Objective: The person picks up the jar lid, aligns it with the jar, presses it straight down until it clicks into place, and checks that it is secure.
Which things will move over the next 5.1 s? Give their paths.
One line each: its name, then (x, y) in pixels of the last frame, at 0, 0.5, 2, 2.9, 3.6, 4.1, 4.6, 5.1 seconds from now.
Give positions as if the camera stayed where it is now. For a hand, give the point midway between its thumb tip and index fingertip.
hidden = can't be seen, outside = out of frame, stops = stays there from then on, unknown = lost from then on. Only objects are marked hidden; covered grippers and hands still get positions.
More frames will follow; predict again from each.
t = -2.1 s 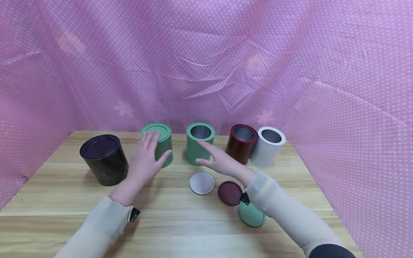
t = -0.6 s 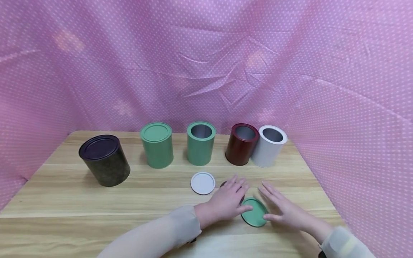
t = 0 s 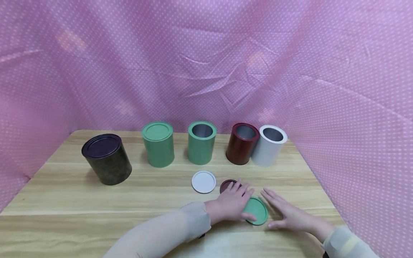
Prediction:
green round lid: (255, 211) (255, 211) (258, 209) (249, 189) (241, 177) (228, 163) (219, 151) (211, 138)
left hand: (253, 204) (247, 209) (248, 207) (240, 187) (231, 175) (219, 163) (210, 150) (202, 137)
right hand: (261, 208) (256, 209) (259, 207) (250, 189) (243, 176) (231, 163) (223, 150) (216, 137)

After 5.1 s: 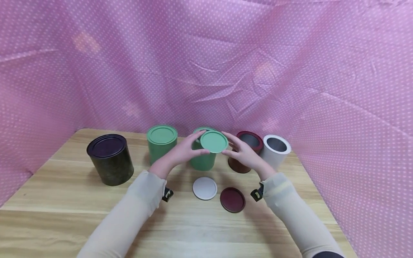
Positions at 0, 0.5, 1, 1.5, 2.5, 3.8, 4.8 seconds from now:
green round lid: (214, 142) (210, 131) (209, 128) (208, 132) (206, 134) stops
left hand: (205, 140) (201, 129) (200, 126) unknown
right hand: (219, 141) (215, 132) (213, 128) (212, 131) (210, 134) stops

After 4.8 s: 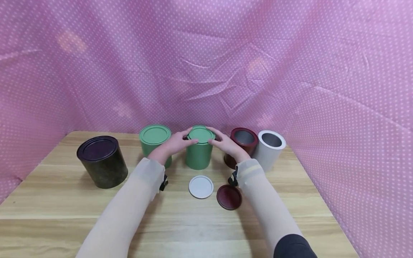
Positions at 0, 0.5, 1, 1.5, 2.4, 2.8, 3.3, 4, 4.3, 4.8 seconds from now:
right hand: (204, 133) (204, 133) (204, 133) (204, 134) (205, 136) (204, 136) (207, 138) (227, 160) (232, 172) (233, 186)

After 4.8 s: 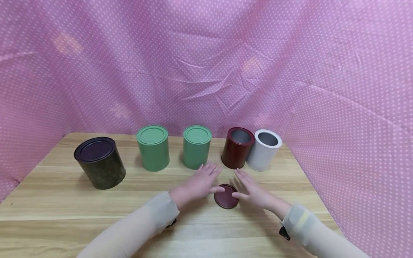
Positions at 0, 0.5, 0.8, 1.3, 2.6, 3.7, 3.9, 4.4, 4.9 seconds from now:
dark red round lid: (226, 196) (226, 196) (226, 196) (226, 195) (224, 192) (232, 168) (234, 162) (238, 146) (240, 133)
left hand: (221, 177) (221, 186) (220, 189) (217, 194) (215, 193) (222, 165) (225, 160) (228, 144) (230, 131)

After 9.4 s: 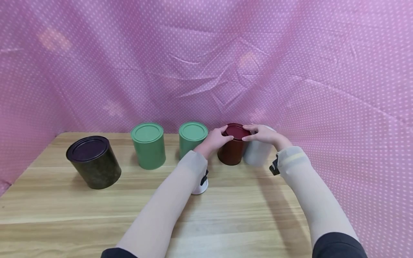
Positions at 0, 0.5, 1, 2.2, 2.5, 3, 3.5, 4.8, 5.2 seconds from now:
left hand: (227, 130) (227, 131) (227, 131) (228, 132) (227, 132) (229, 131) (224, 140) (189, 173) (187, 177)
right hand: (240, 132) (240, 133) (240, 133) (241, 134) (240, 134) (240, 131) (237, 134) (206, 174) (203, 178)

